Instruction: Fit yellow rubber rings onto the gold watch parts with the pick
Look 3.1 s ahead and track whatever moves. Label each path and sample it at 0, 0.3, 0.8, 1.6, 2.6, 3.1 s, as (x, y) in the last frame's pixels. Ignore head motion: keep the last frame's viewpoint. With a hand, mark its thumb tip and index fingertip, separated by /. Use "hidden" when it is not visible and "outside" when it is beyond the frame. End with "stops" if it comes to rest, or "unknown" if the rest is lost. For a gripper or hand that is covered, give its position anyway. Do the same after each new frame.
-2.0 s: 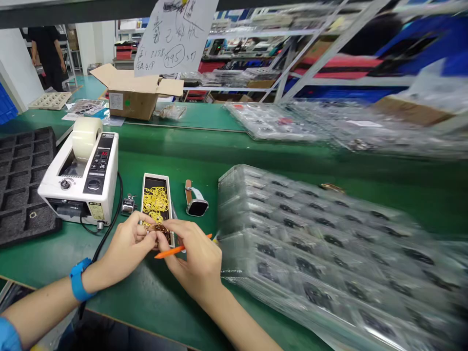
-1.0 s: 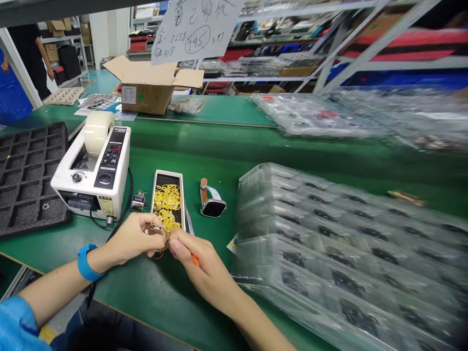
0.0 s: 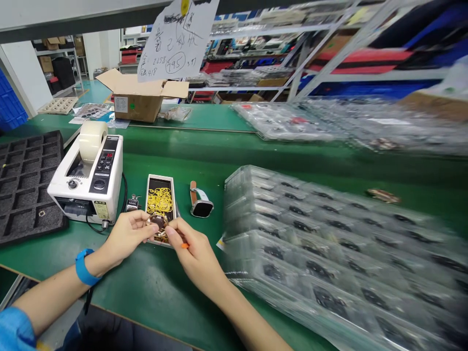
orange plastic pick: (184, 246) (188, 241) (212, 245) (194, 229) (188, 229) (190, 228)
gold round watch case: (159, 224) (161, 230) (175, 215) (172, 226) (165, 224) (167, 223)
left hand: (164, 226)/(154, 229) (153, 228)/(165, 228) (76, 215)/(85, 218) (163, 223)/(154, 237) (157, 224)/(149, 238) (159, 224)/(164, 222)
right hand: (166, 227)/(170, 241) (166, 221)/(165, 242) (175, 228)/(178, 234) (184, 220)/(179, 230) (173, 225)/(173, 237) (179, 223)/(177, 234)

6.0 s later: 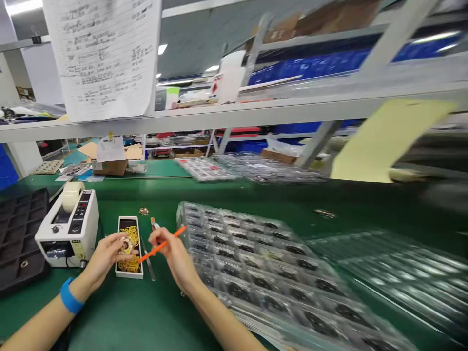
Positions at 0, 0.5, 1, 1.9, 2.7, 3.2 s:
orange plastic pick: (162, 245) (156, 252) (143, 278) (159, 262) (142, 273) (147, 263)
gold round watch case: (126, 245) (122, 242) (120, 242) (125, 250) (126, 255) (132, 259)
left hand: (128, 240)/(129, 235) (123, 244)/(126, 230) (121, 241)/(124, 230) (130, 257)/(131, 238) (134, 260)/(135, 245) (135, 269)/(141, 249)
right hand: (159, 226)/(149, 244) (147, 246)/(142, 254) (134, 270)/(127, 268) (150, 255)/(140, 251) (137, 258)/(132, 257) (138, 258)/(138, 264)

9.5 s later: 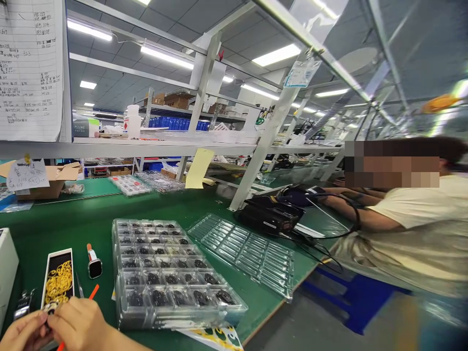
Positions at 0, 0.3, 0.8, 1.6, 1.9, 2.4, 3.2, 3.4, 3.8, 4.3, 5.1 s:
orange plastic pick: (80, 316) (79, 318) (78, 321) (74, 329) (73, 333) (87, 291) (82, 303) (77, 305) (74, 306) (72, 309) (72, 311)
gold round watch case: (50, 308) (51, 310) (50, 311) (47, 315) (46, 315) (53, 310) (57, 315) (55, 315) (55, 318) stops
right hand: (48, 332)/(50, 325) (50, 331)/(51, 325) (49, 333)/(50, 326) (55, 331)/(45, 321) (65, 309)/(55, 314) (64, 299)/(69, 307) (63, 306)/(65, 318) (62, 308)/(64, 321) (62, 308)/(63, 321) (62, 310)/(62, 323) (61, 310)/(60, 319)

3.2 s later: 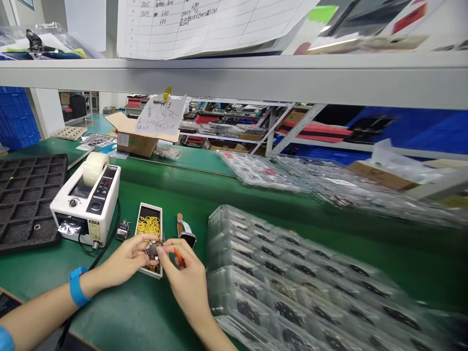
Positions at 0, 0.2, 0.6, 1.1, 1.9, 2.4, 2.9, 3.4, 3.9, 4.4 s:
orange plastic pick: (178, 257) (173, 256) (170, 255) (167, 255) (167, 256) (173, 285) (176, 270) (176, 270) (174, 269) (171, 271)
left hand: (159, 258)/(162, 242) (159, 255)/(159, 243) (161, 256)/(159, 244) (161, 254)/(156, 244) (152, 249)/(154, 248) (151, 252)/(143, 249) (160, 260)/(154, 248) (150, 258)/(156, 249) (152, 258)/(153, 250) (154, 254)/(149, 253)
right hand: (159, 247)/(158, 256) (158, 248)/(157, 258) (158, 248)/(156, 258) (158, 250)/(156, 259) (156, 249)/(154, 254) (153, 268)/(141, 262) (159, 256)/(151, 250) (157, 255)/(153, 252) (157, 254)/(153, 254) (154, 253)/(153, 262)

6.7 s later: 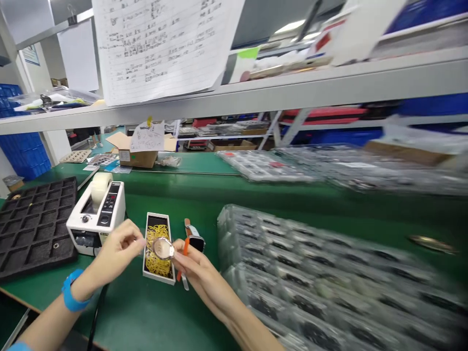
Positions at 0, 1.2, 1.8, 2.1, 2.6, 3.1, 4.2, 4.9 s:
orange plastic pick: (184, 257) (184, 259) (183, 250) (181, 263) (179, 264) (178, 269) (175, 273) (176, 269)
gold round watch case: (163, 249) (166, 254) (163, 249) (166, 258) (156, 261) (152, 262) (150, 266) (154, 281)
left hand: (142, 238)/(138, 250) (162, 247)/(155, 260) (156, 245)/(155, 246) (157, 252)/(173, 250) (155, 258)/(169, 254) (160, 264)/(168, 256) (165, 270)/(163, 263) (175, 291)/(176, 278)
right hand: (175, 249)/(176, 260) (174, 253)/(177, 262) (172, 251)/(177, 260) (172, 261)/(169, 260) (172, 270)/(166, 261) (171, 272)/(166, 265) (170, 277)/(157, 263) (170, 292)/(154, 275)

